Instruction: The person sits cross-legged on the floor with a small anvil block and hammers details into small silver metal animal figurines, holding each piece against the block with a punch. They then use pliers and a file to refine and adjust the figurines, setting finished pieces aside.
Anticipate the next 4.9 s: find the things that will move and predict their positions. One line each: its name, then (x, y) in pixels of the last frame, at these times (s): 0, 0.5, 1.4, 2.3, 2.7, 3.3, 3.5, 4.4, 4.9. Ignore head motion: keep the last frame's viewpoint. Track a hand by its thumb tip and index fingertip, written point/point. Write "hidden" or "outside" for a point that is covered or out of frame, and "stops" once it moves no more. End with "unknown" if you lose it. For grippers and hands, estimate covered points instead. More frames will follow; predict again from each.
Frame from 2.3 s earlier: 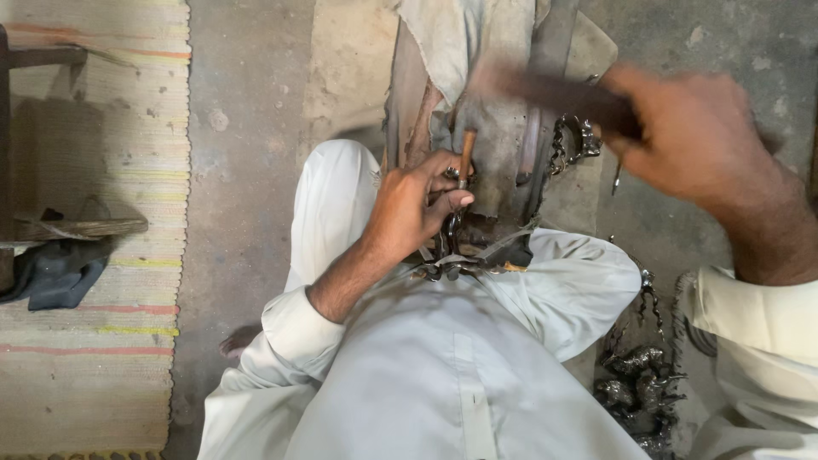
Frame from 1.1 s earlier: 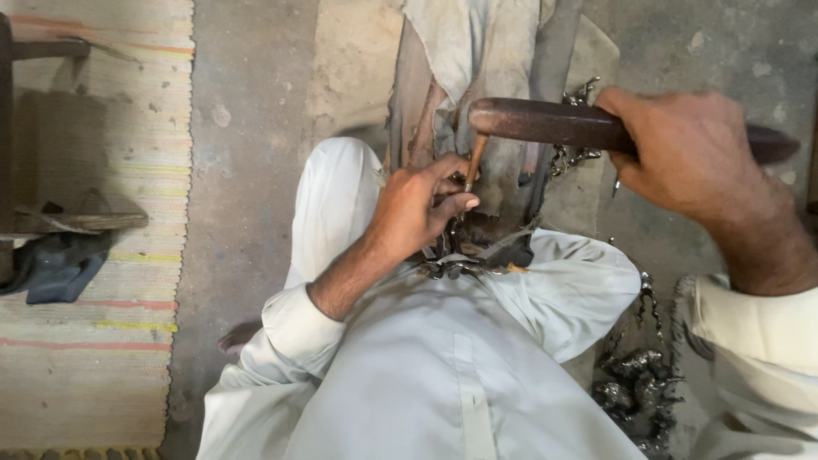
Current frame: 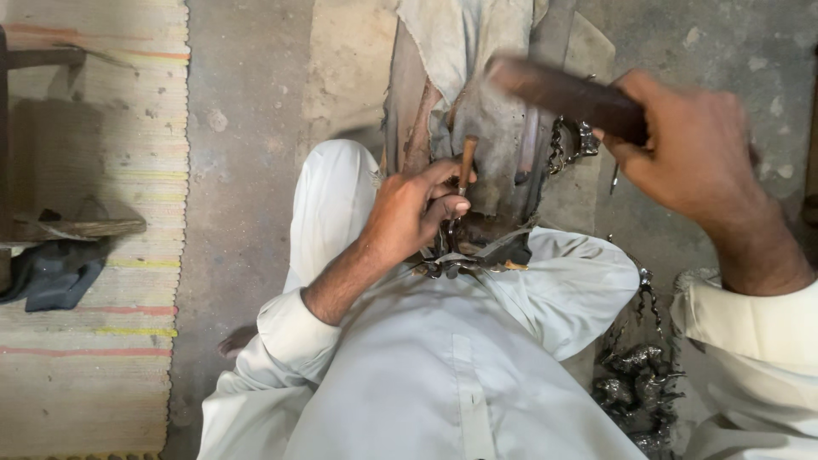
dark wooden mallet stick: (613, 112) (634, 126) (595, 148) (623, 74) (581, 54) (597, 62) (602, 81) (626, 78) (619, 84)
small punch with wooden handle: (465, 172) (466, 171) (461, 157) (450, 155) (443, 156) (439, 161) (434, 161) (456, 157) (454, 161)
left hand: (467, 203)/(465, 177) (466, 202)/(465, 179) (464, 188)/(459, 153) (458, 187)/(456, 160) (454, 186)/(452, 159) (454, 190)/(450, 167) (450, 188)/(444, 164) (462, 186)/(459, 159) (459, 191)/(458, 163)
right hand: (604, 133)/(618, 109) (628, 146)/(624, 115) (574, 183)/(597, 151) (595, 109)/(563, 57) (560, 89)/(546, 41) (572, 87)/(532, 53) (587, 107)/(544, 77) (610, 95)/(590, 60) (600, 103)/(579, 73)

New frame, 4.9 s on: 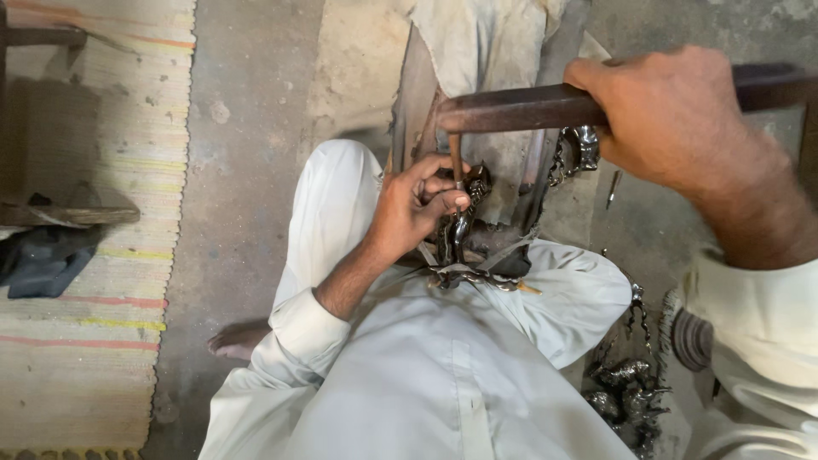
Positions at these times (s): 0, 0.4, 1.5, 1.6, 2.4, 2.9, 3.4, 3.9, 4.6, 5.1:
dark wooden mallet stick: (626, 102) (613, 110) (662, 143) (660, 171) (614, 169) (651, 149) (615, 203) (499, 297) stops
small punch with wooden handle: (458, 167) (478, 176) (515, 187) (513, 195) (495, 195) (498, 189) (404, 150) (403, 201) stops
silver antelope figurine with gold-tipped spiral horns: (456, 229) (456, 229) (456, 229) (456, 229) (456, 229) (456, 229) (456, 229) (456, 229) (480, 222) (475, 222)
grey tie-down cord: (452, 268) (452, 268) (452, 268) (452, 268) (452, 268) (452, 268) (452, 268) (452, 268) (405, 223) (414, 256)
left hand: (461, 197)/(462, 170) (477, 200)/(470, 168) (484, 209)/(478, 176) (484, 214)/(479, 189) (471, 221)/(467, 183) (474, 220)/(469, 190) (400, 181)/(398, 159) (394, 144)/(400, 133) (351, 90)/(352, 94) (414, 288)/(426, 259)
right hand: (605, 119)/(587, 89) (601, 130)/(597, 95) (641, 169)/(659, 139) (634, 184)/(635, 155) (588, 192)/(606, 157) (632, 169)/(634, 129) (577, 219)/(586, 200) (506, 276)/(519, 247) (447, 282)/(455, 247) (453, 279)/(472, 247)

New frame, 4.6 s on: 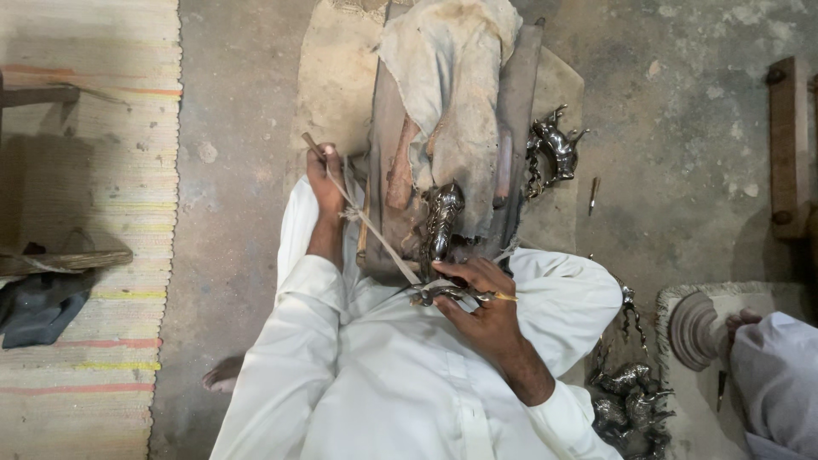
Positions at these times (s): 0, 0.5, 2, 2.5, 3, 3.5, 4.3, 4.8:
silver antelope figurine with gold-tipped spiral horns: (438, 235) (439, 234) (475, 243) (460, 242) (424, 207) (447, 208) (431, 233) (435, 229)
grey tie-down cord: (383, 243) (394, 275) (358, 227) (358, 227) (358, 227) (378, 247) (406, 256) (416, 246)
left hand: (330, 122)/(332, 125) (404, 307)/(413, 277) (441, 202)/(440, 185) (417, 270)/(426, 254) (424, 243)/(409, 260) (425, 251)/(419, 256) (387, 233)/(379, 241) (423, 244)/(417, 248)
right hand: (434, 299)/(439, 264) (441, 296)/(454, 262) (532, 248)/(538, 199) (574, 142)/(526, 148) (509, 124)/(517, 114) (454, 219)/(454, 189) (420, 272)/(436, 213) (429, 263)/(436, 215)

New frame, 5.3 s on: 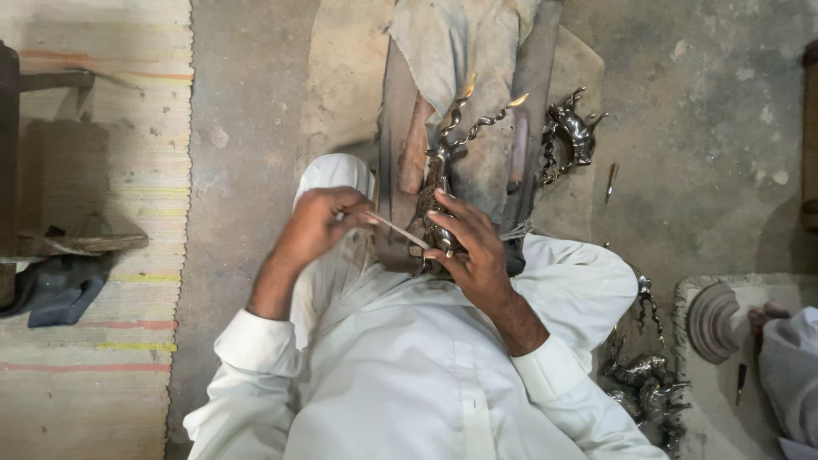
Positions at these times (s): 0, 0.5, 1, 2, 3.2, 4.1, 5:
small punch with wooden handle: (372, 205) (372, 205) (372, 205) (372, 205) (372, 205) (412, 169) (398, 167)
grey tie-down cord: (401, 231) (381, 216) (395, 221) (397, 217) (399, 219) (448, 256) (448, 256)
left hand: (367, 217)/(372, 208) (326, 137)/(328, 132) (400, 147)/(406, 131) (385, 123)/(386, 112) (368, 154)/(368, 130) (428, 201)/(402, 155) (426, 200)/(427, 169)
right hand: (424, 255)/(433, 212) (418, 243)/(425, 215) (414, 249)/(434, 213) (419, 254)/(434, 211) (424, 265)/(434, 205) (423, 253)/(438, 217) (498, 216)/(499, 219)

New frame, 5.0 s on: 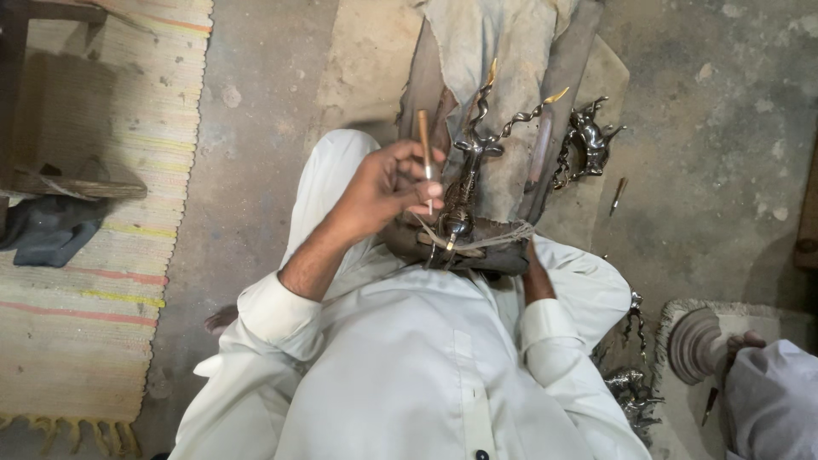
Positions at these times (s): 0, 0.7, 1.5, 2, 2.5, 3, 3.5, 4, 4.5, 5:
dark wooden mallet stick: hidden hidden (645, 199) (622, 111) (632, 136) (640, 146) (630, 135) (630, 137) (636, 141) (628, 134)
small punch with wooden handle: (426, 151) (479, 162) (487, 163) (487, 164) (482, 161) (482, 166) (480, 163) (476, 163) stops
left hand: (437, 189)/(441, 158) (479, 202)/(483, 169) (479, 202)/(485, 172) (482, 202)/(479, 174) (479, 201)/(479, 175) (478, 204)/(475, 176) (478, 203)/(475, 177) (474, 201)/(471, 174) stops
right hand: (501, 214)/(501, 218) (464, 243)/(462, 257) (621, 235)/(620, 217) (623, 139)/(635, 103) (618, 159)/(629, 127) (627, 167)/(624, 137) (621, 153)/(623, 124) (628, 155)/(625, 128) (637, 157)/(621, 127) (626, 153)/(609, 122)

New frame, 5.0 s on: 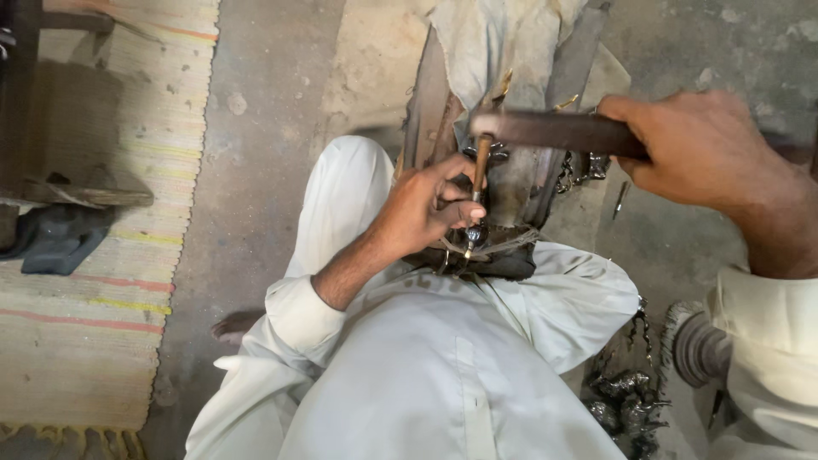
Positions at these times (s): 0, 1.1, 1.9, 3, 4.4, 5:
dark wooden mallet stick: (633, 138) (605, 157) (667, 114) (557, 204) (558, 179) (611, 113)
small punch with wooden handle: (481, 171) (503, 173) (506, 176) (460, 176) (474, 161) (478, 161)
left hand: (479, 207)/(474, 181) (497, 207)/(495, 178) (495, 210)/(497, 179) (469, 209)/(467, 183) (470, 198)/(473, 173) (476, 199)/(472, 170)
right hand: (631, 157)/(614, 127) (585, 200)/(594, 182) (633, 159)/(661, 135) (527, 250)/(529, 208) (543, 217)/(543, 196) (608, 144)/(626, 114)

